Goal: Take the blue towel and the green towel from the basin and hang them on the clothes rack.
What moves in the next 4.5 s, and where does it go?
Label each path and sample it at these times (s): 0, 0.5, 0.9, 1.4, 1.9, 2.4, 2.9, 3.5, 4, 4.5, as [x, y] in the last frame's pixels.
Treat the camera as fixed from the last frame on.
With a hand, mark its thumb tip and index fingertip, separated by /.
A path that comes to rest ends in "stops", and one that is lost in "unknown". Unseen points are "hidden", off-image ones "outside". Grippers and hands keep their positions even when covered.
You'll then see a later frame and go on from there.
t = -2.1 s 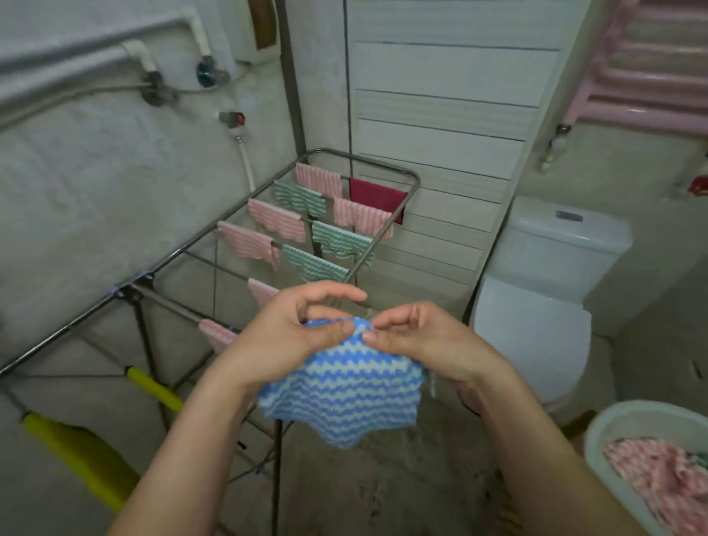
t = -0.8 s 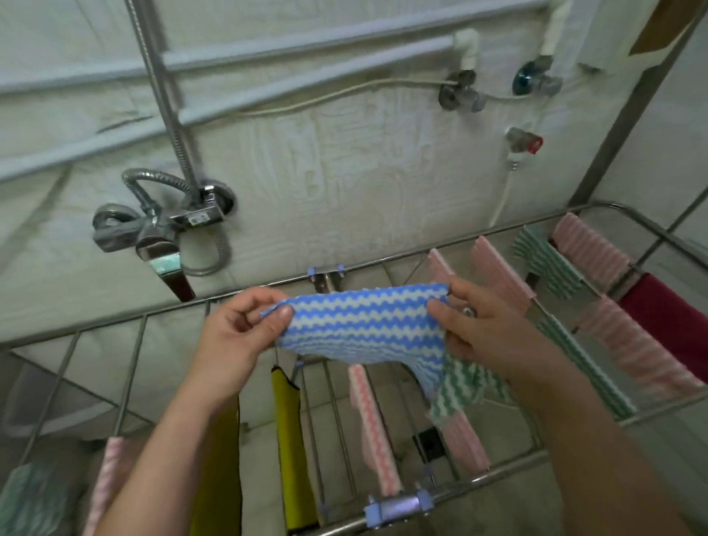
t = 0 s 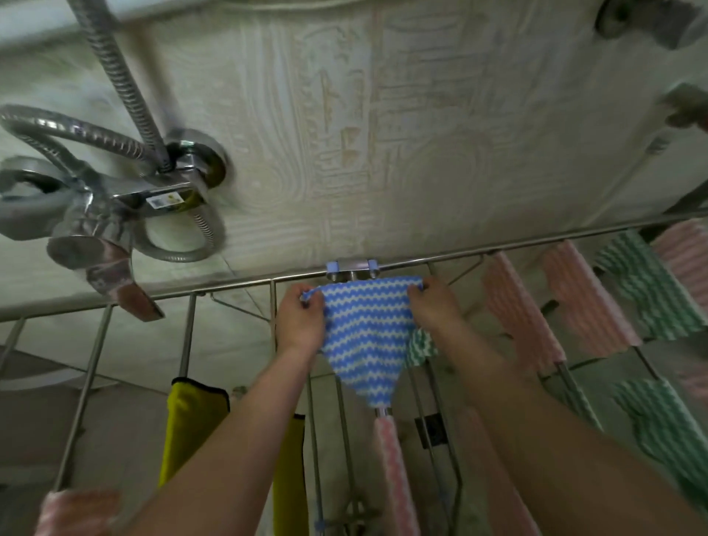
blue and white zigzag towel: [367, 332] [368, 343] [370, 348] [353, 321] stops
green and white zigzag towel: [419, 347] [407, 354] [394, 356] [409, 332] [411, 353] [400, 359] [387, 344] [480, 358] [454, 341] [427, 324]
left hand: [317, 291]/[320, 295] [345, 311]/[335, 287] [371, 328]/[354, 283] [389, 336]/[397, 318] [399, 327]/[411, 335] [436, 336]/[476, 339] [431, 310]/[455, 315] [409, 361]/[478, 422] [431, 342]/[429, 303] [429, 323]/[415, 283]
right hand: [412, 283]/[412, 291] [367, 299]/[372, 296] [364, 298]/[362, 290] [397, 298]/[396, 291] [435, 332]/[419, 330] [421, 386]/[426, 337] [435, 441]/[415, 400] [667, 399]/[663, 390] [513, 307]/[510, 297] [467, 286]/[477, 271]

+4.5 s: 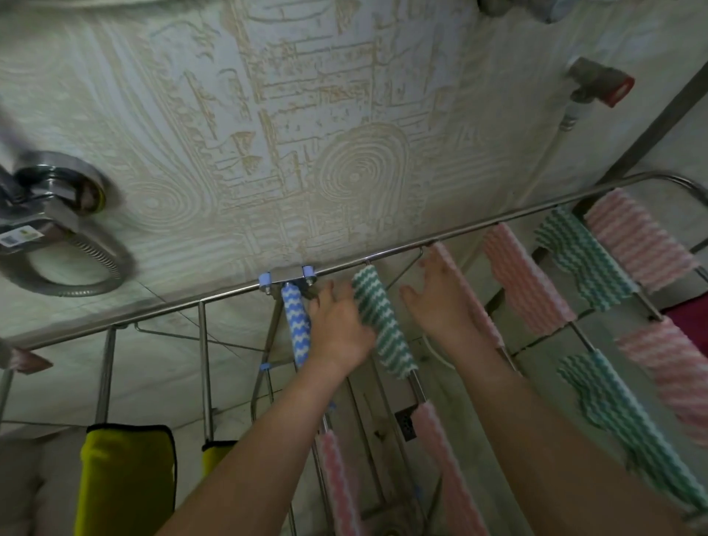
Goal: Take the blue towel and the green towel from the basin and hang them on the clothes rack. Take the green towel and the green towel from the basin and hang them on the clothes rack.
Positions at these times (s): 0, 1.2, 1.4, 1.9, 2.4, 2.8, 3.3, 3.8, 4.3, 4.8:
left hand: [370, 325]/[354, 284] [419, 364]/[421, 337] [467, 457]/[461, 424] [468, 482]/[457, 432] outside unknown
right hand: [404, 282]/[415, 264] [506, 380]/[495, 351] [531, 417]/[518, 378] [576, 518]/[565, 468] outside unknown

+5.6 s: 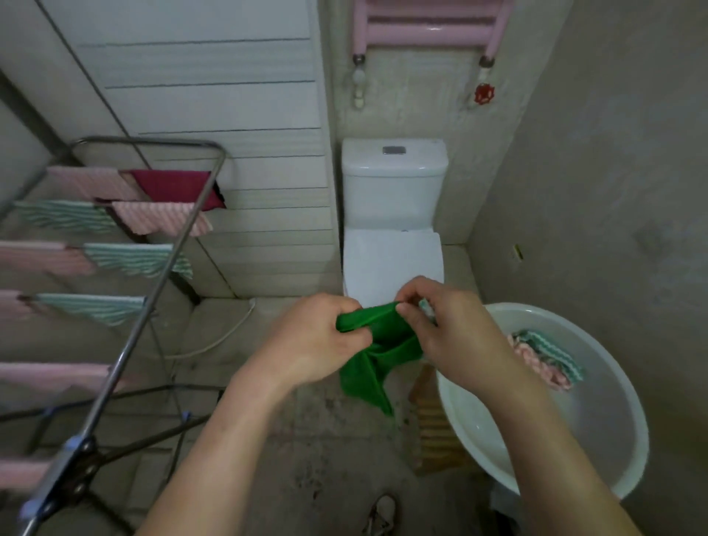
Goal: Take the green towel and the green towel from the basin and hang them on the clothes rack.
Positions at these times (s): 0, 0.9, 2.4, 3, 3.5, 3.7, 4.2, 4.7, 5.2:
solid green towel: [376, 351] outside hidden hidden hidden hidden hidden outside outside
green and white zigzag towel: hidden [292, 403] hidden outside outside outside outside outside outside
left hand: [372, 329]/[359, 339] outside/[19, 427] unknown
right hand: [396, 303]/[396, 309] [247, 365]/[233, 377] unknown

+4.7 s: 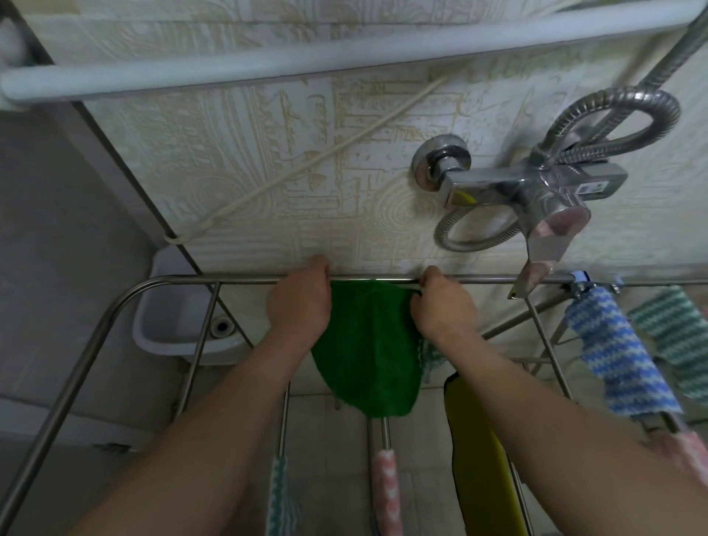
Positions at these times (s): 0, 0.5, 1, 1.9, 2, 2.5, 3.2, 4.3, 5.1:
solid green towel: [371, 345] [384, 356] [373, 357] [387, 364] [380, 367] [382, 370] [375, 364] [373, 346] [388, 349]
green and white zigzag towel: [431, 356] [402, 344] [402, 342] [405, 346] [405, 346] [407, 348] [405, 335] [402, 346] [474, 482]
left hand: [319, 273]/[319, 275] [360, 292]/[371, 285] [361, 282]/[360, 292] [368, 422]/[369, 433] [361, 434]/[364, 438] [357, 434]/[370, 432] [369, 414]/[382, 407] [394, 401]/[383, 389] [414, 432]/[430, 453]
right hand: [421, 291]/[426, 280] [383, 293]/[380, 292] [380, 292]/[383, 302] [407, 415]/[414, 413] [407, 426]/[412, 417] [378, 296]/[385, 308] [367, 279]/[384, 295] [371, 294]/[387, 309] [488, 393]/[467, 410]

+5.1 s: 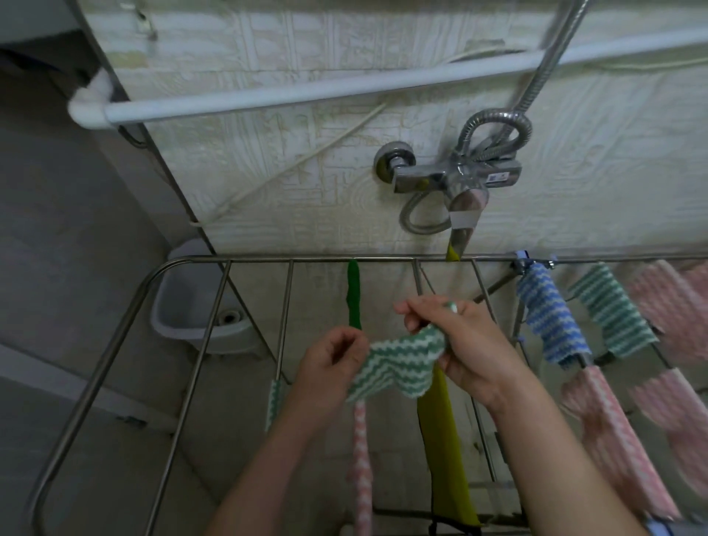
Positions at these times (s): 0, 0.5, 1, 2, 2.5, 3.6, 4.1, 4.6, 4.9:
green and white zigzag towel: [400, 362] [392, 395] [402, 383] [515, 379] [474, 310] [468, 305] [468, 301] [467, 290] [474, 287]
left hand: [366, 340]/[374, 349] [394, 403]/[396, 384] [404, 391]/[383, 387] [498, 354]/[506, 346] [455, 277]/[461, 268] [493, 320]/[475, 285] [506, 328]/[492, 297] [502, 329]/[491, 296] [520, 326]/[513, 305]
right hand: [409, 304]/[394, 312] [423, 412]/[420, 388] [456, 387]/[468, 379] [563, 333]/[563, 337] [527, 267]/[525, 273] [483, 284]/[477, 266] [484, 288]/[479, 263] [585, 348]/[578, 325] [614, 348]/[604, 340]

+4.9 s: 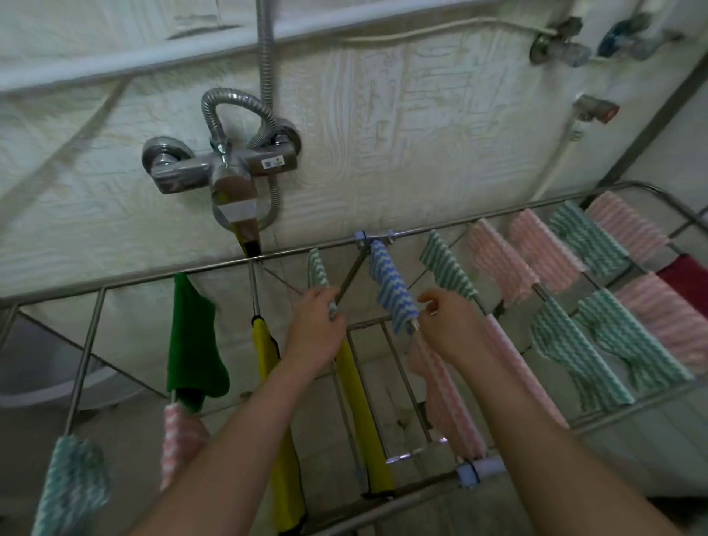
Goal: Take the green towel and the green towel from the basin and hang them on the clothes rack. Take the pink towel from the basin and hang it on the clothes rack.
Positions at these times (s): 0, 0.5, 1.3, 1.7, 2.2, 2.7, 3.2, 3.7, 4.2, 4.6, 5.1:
green and white zigzag towel: [320, 276] [328, 305] stops
pink and white zigzag towel: hidden hidden outside outside outside outside outside outside outside outside [181, 515]
pink and white zigzag towel: hidden hidden outside outside outside outside hidden outside outside outside [315, 477]
left hand: [341, 308]/[338, 287] [447, 385]/[468, 391] outside outside outside unknown
right hand: [426, 310]/[420, 304] [507, 406]/[499, 425] outside outside outside unknown

